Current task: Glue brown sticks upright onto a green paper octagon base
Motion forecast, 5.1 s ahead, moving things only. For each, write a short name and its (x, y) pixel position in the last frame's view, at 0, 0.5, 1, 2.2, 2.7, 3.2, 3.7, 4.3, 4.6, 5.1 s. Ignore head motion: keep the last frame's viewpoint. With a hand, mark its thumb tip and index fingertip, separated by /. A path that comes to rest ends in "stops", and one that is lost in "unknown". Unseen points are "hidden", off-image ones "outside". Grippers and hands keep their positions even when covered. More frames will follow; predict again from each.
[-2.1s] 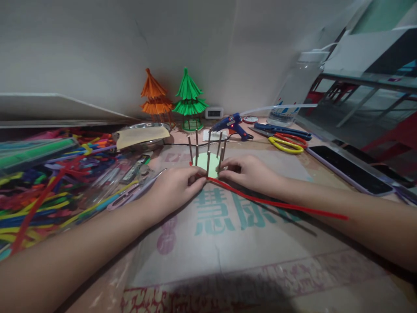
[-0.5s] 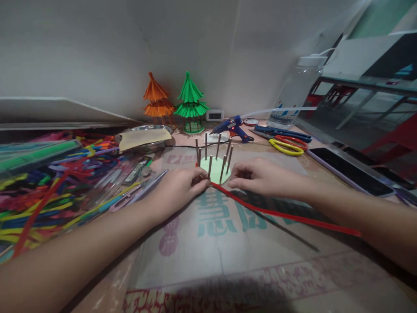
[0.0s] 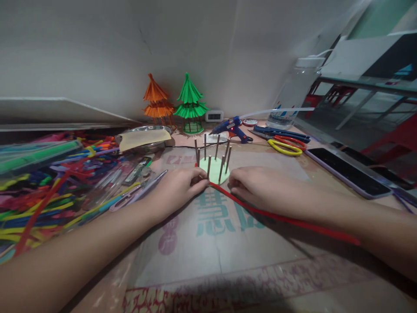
long red pipe cleaner: (259, 212) (222, 187) (258, 212) (257, 213) (257, 213) (257, 213) (257, 214) (257, 214) (257, 218) (258, 218)
blue hot glue gun: (232, 125) (232, 125) (232, 125) (232, 125) (232, 125) (232, 125) (232, 125) (232, 125) (232, 125) (251, 116)
left hand: (207, 181)/(206, 183) (206, 182)/(205, 185) (198, 174)/(199, 164) (187, 164)/(198, 145) (193, 169)/(207, 153) (188, 164)/(202, 148) (195, 175)/(201, 171) (207, 182)/(208, 182) (204, 182)/(206, 183) (203, 181)/(205, 183)
right hand: (232, 191)/(234, 193) (229, 188)/(232, 191) (230, 177)/(220, 150) (228, 179)/(217, 157) (230, 178)/(219, 153) (230, 177)/(218, 154) (239, 172)/(230, 155) (243, 142)/(240, 127) (232, 138)/(237, 129) (244, 131)/(245, 132)

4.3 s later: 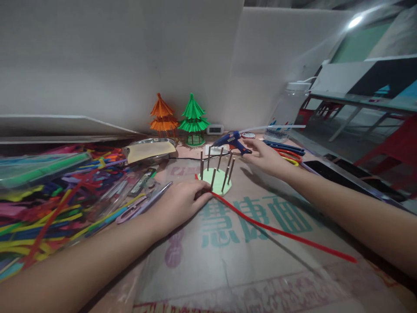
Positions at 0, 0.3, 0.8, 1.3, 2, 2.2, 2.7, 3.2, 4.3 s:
blue hot glue gun: (233, 138) (232, 139) (249, 132) (250, 151) (252, 195) stops
right hand: (243, 155)/(240, 141) (232, 151)/(236, 143) (243, 144)/(244, 145) unknown

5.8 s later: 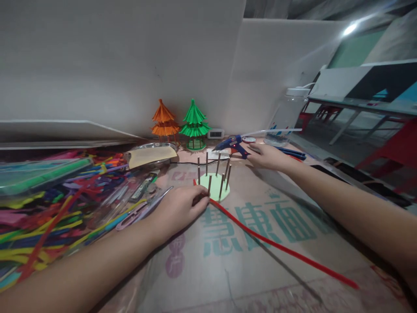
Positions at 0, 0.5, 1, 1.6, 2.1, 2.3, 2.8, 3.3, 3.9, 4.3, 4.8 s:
long red pipe cleaner: (259, 237) (232, 216) (227, 205) (226, 196) (226, 191) (224, 194) (221, 197) stops
left hand: (205, 198)/(207, 199) (206, 199)/(206, 201) (208, 198)/(206, 201) (205, 199)/(204, 202) (206, 199)/(204, 202) (207, 198)/(204, 202) (201, 193)/(202, 189) (205, 192)/(202, 192) (211, 200)/(211, 202) (206, 196)/(203, 196) (205, 190)/(201, 182)
right hand: (242, 156)/(242, 149) (236, 237)/(241, 219) (236, 204)/(237, 208) (236, 191)/(233, 196) (232, 184)/(229, 185) (228, 187)/(225, 186) (227, 196)/(226, 197) (226, 194)/(226, 196) (224, 197)/(223, 198) stops

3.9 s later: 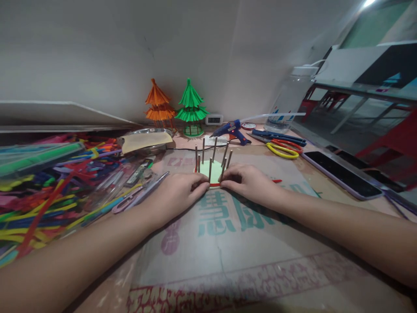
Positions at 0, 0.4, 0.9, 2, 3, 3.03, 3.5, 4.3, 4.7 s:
left hand: (207, 185)/(207, 187) (202, 181)/(199, 181) (201, 175)/(197, 167) (207, 184)/(206, 190) (203, 189)/(202, 191) (204, 189)/(203, 191) (203, 191)/(201, 194) (205, 185)/(206, 188) (206, 185)/(207, 188)

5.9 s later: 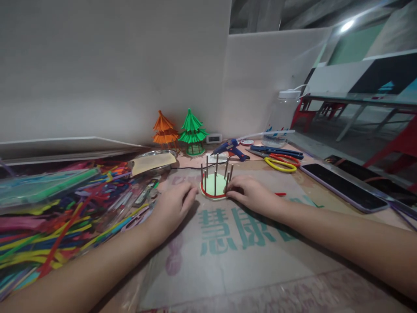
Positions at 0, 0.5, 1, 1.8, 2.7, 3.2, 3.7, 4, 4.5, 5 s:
green paper base with upright brown sticks: (214, 185) (214, 185) (212, 187) (210, 191) (220, 197) stops
long red pipe cleaner: (219, 197) (217, 197) (217, 198) (214, 205) (234, 194) stops
left hand: (196, 190)/(194, 198) (192, 186)/(192, 194) (195, 188)/(197, 187) (192, 186)/(198, 180) (209, 207)/(211, 205) (209, 206)/(212, 207) (209, 205)/(211, 208) stops
right hand: (226, 193)/(224, 195) (226, 193)/(224, 195) (225, 194)/(223, 196) (225, 196)/(223, 200) (232, 183)/(230, 184) stops

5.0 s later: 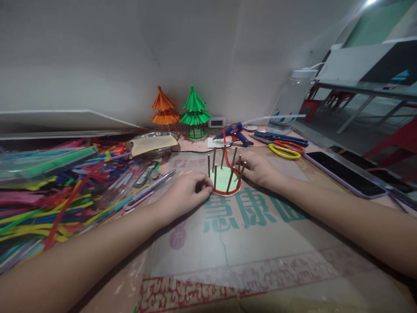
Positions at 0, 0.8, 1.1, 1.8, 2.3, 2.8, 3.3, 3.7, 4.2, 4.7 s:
green paper base with upright brown sticks: (225, 180) (221, 180) (219, 176) (221, 177) (215, 176) stops
long red pipe cleaner: (239, 178) (236, 178) (233, 174) (225, 171) stops
blue hot glue gun: (235, 130) (235, 130) (233, 130) (276, 118) (281, 163) (258, 184) (255, 191) (254, 190) (254, 190) (263, 179)
left hand: (210, 189)/(211, 192) (214, 192)/(214, 192) (216, 190)/(214, 191) (208, 182)/(206, 182) (201, 182)/(198, 183) (204, 185)/(201, 187) stops
right hand: (236, 167)/(233, 168) (250, 142)/(249, 141) (241, 141)/(242, 136) (261, 128)/(263, 131) (259, 169)/(257, 174) (249, 198)/(260, 193) (248, 203)/(259, 197) (247, 203)/(260, 197) (247, 203)/(260, 198) (258, 197)/(264, 192)

